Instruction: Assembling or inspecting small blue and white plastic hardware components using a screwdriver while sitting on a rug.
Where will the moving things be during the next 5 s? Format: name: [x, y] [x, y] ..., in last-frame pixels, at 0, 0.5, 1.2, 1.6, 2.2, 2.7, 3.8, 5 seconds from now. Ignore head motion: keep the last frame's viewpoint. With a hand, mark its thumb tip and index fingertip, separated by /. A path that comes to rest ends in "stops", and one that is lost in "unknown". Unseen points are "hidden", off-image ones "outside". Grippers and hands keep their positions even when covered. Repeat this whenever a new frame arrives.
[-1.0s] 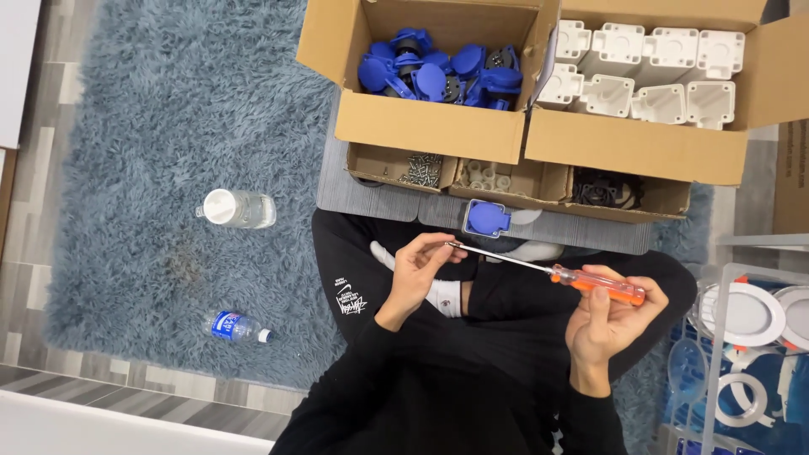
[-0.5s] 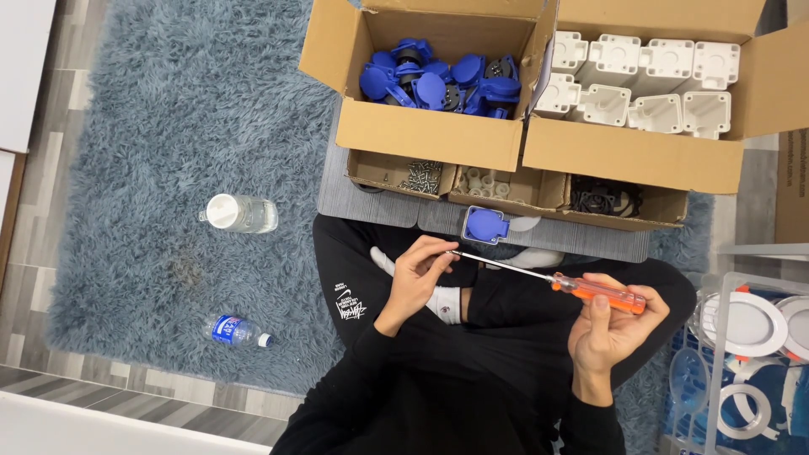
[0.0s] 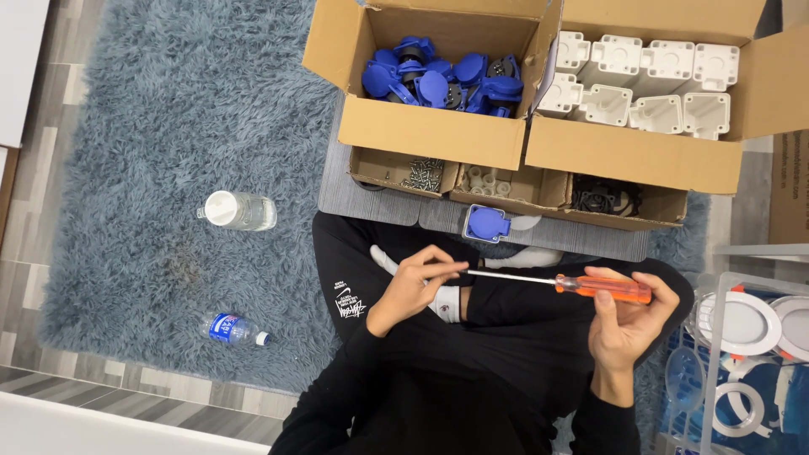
orange-handled screwdriver: [575, 284] [559, 289] [463, 270] [436, 238] [465, 213] [481, 219] [473, 221] [463, 226]
small metal screw: [461, 270] [451, 291] hidden hidden hidden hidden hidden hidden
left hand: [450, 276]/[466, 266] [451, 294]/[459, 287] [469, 288]/[466, 242] [448, 246]/[416, 212] [485, 234]/[490, 211] [505, 224]/[502, 205] [464, 210]/[501, 180] [480, 239]/[487, 198]
right hand: [597, 292]/[638, 279] [579, 292]/[614, 265] [479, 273]/[505, 234] [492, 246]/[517, 219] [496, 245]/[517, 222] [499, 242]/[514, 219] [489, 243]/[508, 219] [486, 243]/[504, 221]

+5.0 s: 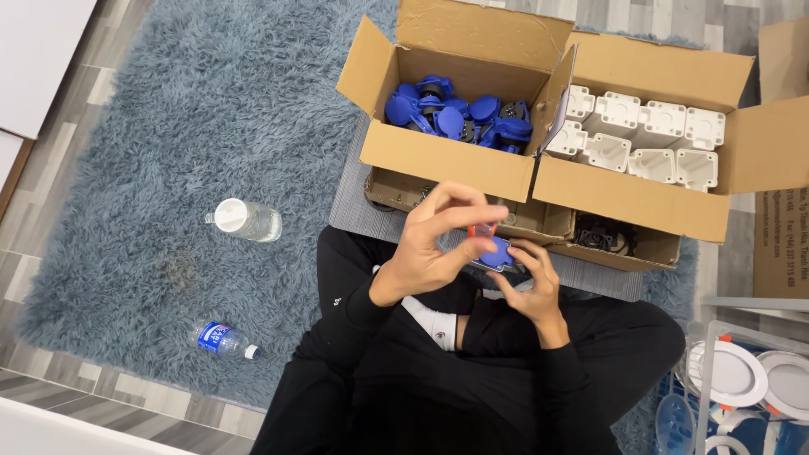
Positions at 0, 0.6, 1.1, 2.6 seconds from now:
left hand: [494, 246]/[504, 208] [485, 234]/[509, 209] [480, 232]/[511, 204] [497, 253]/[505, 217]

